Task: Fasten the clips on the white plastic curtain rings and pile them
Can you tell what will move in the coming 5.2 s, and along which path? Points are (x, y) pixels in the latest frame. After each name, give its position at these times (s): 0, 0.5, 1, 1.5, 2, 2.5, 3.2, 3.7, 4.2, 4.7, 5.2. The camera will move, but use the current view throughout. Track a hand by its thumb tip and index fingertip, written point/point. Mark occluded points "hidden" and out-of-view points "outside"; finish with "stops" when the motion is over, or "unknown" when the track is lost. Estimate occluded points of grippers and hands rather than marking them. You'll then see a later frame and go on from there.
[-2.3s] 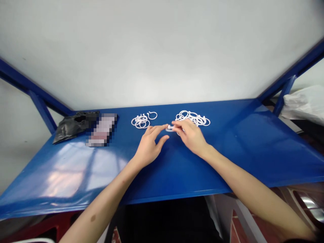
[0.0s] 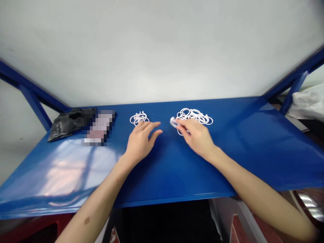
white plastic curtain ring: (175, 123) (197, 114) hidden hidden hidden hidden hidden hidden hidden hidden hidden
white plastic curtain ring: hidden hidden (157, 125) (166, 134) (166, 141) (186, 111) hidden hidden hidden hidden hidden
white plastic curtain ring: hidden hidden hidden (147, 127) (147, 127) (149, 128) (159, 126) (166, 136) (166, 143) (177, 130) (199, 116)
left hand: (158, 130)/(158, 126) (143, 127)/(144, 128) (157, 132)/(158, 131) (161, 133)/(161, 129) (161, 137)/(164, 140) (152, 132)/(152, 132) (160, 134)/(161, 133) (161, 133)/(162, 132) (161, 139)/(165, 142) (150, 127)/(150, 123) (139, 124)/(139, 121)
right hand: (181, 127)/(175, 122) (199, 114)/(193, 115) (169, 136)/(168, 129) (170, 136)/(169, 131) (168, 144)/(163, 142) (185, 107)/(183, 108) (174, 125)/(173, 122) (171, 136)/(169, 131) (170, 145)/(165, 146) (179, 126)/(176, 125) (195, 111)/(194, 112)

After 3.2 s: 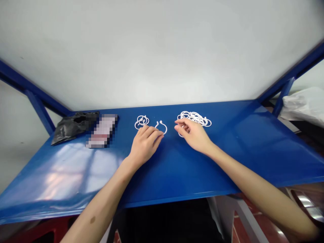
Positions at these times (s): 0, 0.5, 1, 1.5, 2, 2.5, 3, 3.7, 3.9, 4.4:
white plastic curtain ring: (161, 128) (168, 137) (168, 144) (178, 131) (198, 118) hidden hidden hidden hidden hidden
white plastic curtain ring: hidden hidden hidden hidden hidden (155, 124) (166, 136) (172, 133) (172, 136) (164, 138)
white plastic curtain ring: hidden hidden hidden hidden hidden (152, 124) (162, 132) (153, 132) stops
left hand: (162, 135)/(163, 135) (163, 135)/(164, 134) (163, 141)/(166, 143) (152, 129)/(152, 125) (141, 127)/(141, 124) (150, 130)/(151, 129) (162, 140)/(164, 140) (158, 136)/(158, 129) (166, 141)/(167, 134) (164, 135)/(163, 132)
right hand: (175, 127)/(174, 124) (173, 138)/(170, 133) (172, 146)/(167, 147) (180, 128)/(177, 127) (194, 114)/(194, 114) (179, 129)/(176, 126) (167, 147)/(167, 133) (175, 134)/(171, 128) (173, 136)/(169, 130) (171, 141)/(166, 139)

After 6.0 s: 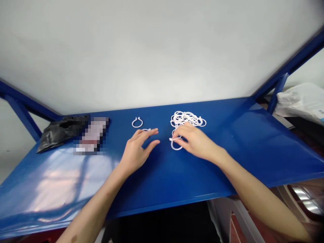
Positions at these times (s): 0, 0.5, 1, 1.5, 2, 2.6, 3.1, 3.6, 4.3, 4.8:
white plastic curtain ring: (176, 144) (199, 133) (198, 130) (197, 129) (197, 129) (197, 129) hidden hidden hidden hidden
white plastic curtain ring: (145, 132) (145, 134) (147, 134) (162, 138) (164, 146) (162, 149) (196, 133) (192, 135) stops
white plastic curtain ring: (137, 123) (137, 123) (137, 123) (137, 123) (137, 123) (137, 123) (137, 123) (138, 123) (163, 141) (164, 146)
left hand: (158, 140)/(159, 131) (147, 137)/(146, 133) (147, 139)/(146, 140) (159, 140)/(156, 146) (163, 144)/(165, 147) (159, 148)/(167, 153) (141, 129)/(141, 123) (141, 132)/(142, 125) (166, 151)/(167, 152) (162, 145)/(165, 143)
right hand: (174, 140)/(173, 141) (202, 136)/(201, 138) (200, 133)/(199, 131) (168, 144)/(165, 137) (166, 145)/(165, 146) (170, 150)/(162, 153) (199, 135)/(197, 138) (194, 140)/(195, 140) (168, 144)/(171, 143) (168, 147)/(167, 146)

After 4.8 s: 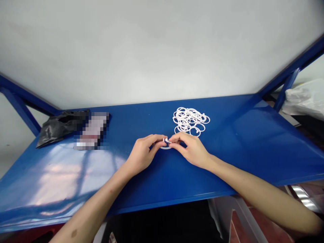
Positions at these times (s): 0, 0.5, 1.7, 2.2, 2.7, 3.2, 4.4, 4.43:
white plastic curtain ring: (166, 143) (167, 148) (201, 124) (201, 128) (201, 128) (201, 128) hidden hidden
left hand: (163, 142)/(167, 140) (162, 146)/(168, 148) (156, 135)/(155, 138) (152, 135)/(152, 129) (152, 137)/(152, 129) (153, 137)/(152, 129) (154, 137)/(154, 130) (155, 138)/(156, 131)
right hand: (170, 144)/(168, 143) (171, 150)/(168, 153) (197, 125)/(196, 124) (166, 164)/(160, 150) (167, 163)/(160, 150) (170, 147)/(165, 140) (180, 132)/(180, 129) (179, 132)/(180, 130)

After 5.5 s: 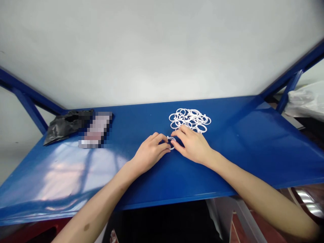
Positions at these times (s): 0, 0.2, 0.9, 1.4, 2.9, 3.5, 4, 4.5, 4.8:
white plastic curtain ring: (171, 142) (170, 142) (169, 142) (170, 142) (136, 125) stops
white plastic curtain ring: hidden hidden hidden hidden hidden hidden (172, 133) (168, 142) (167, 140)
left hand: (170, 148)/(170, 149) (168, 147)/(168, 149) (167, 146)/(168, 150) (165, 146)/(170, 147) (131, 131)/(137, 128) (159, 138)/(162, 133) (164, 142)/(167, 136) (165, 146)/(163, 147) (164, 144)/(165, 146)
right hand: (172, 141)/(173, 137) (174, 148)/(174, 146) (172, 148)/(172, 149) (171, 148)/(172, 148) (182, 128)/(182, 125) (179, 127)/(176, 128) (174, 137)/(173, 138) (171, 146)/(170, 148) (168, 147)/(170, 146)

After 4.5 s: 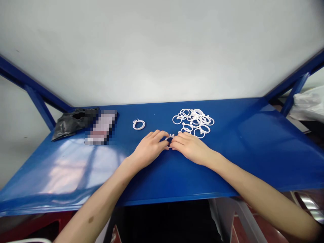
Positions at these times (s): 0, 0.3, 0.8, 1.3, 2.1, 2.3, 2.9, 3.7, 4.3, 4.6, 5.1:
white plastic curtain ring: (171, 141) (170, 139) (171, 138) (169, 139) (140, 123) (135, 123) (131, 125) (131, 125) (131, 125) (131, 125) hidden
white plastic curtain ring: hidden hidden hidden hidden (183, 137) (183, 137) (175, 145) (170, 146) (172, 142) (171, 139) (131, 121)
white plastic curtain ring: hidden hidden hidden (187, 128) (187, 128) (188, 129) (176, 136) (173, 144) (173, 142) (174, 141) (174, 139)
left hand: (168, 145)/(166, 146) (166, 143)/(168, 146) (165, 143)/(170, 144) (170, 143)/(165, 149) (143, 126)/(139, 126) (138, 128)/(137, 129) (165, 140)/(167, 129) (163, 139)/(169, 138) (172, 145)/(168, 151) (169, 141)/(169, 148) (134, 125)/(138, 125)
right hand: (173, 145)/(173, 147) (171, 146)/(173, 145) (172, 145)/(173, 146) (175, 141)/(174, 144) (187, 134)/(188, 129) (187, 135)/(187, 132) (177, 142)/(178, 142) (172, 150)/(173, 152) (175, 144)/(176, 149) (177, 142)/(175, 146) (176, 143)/(176, 144)

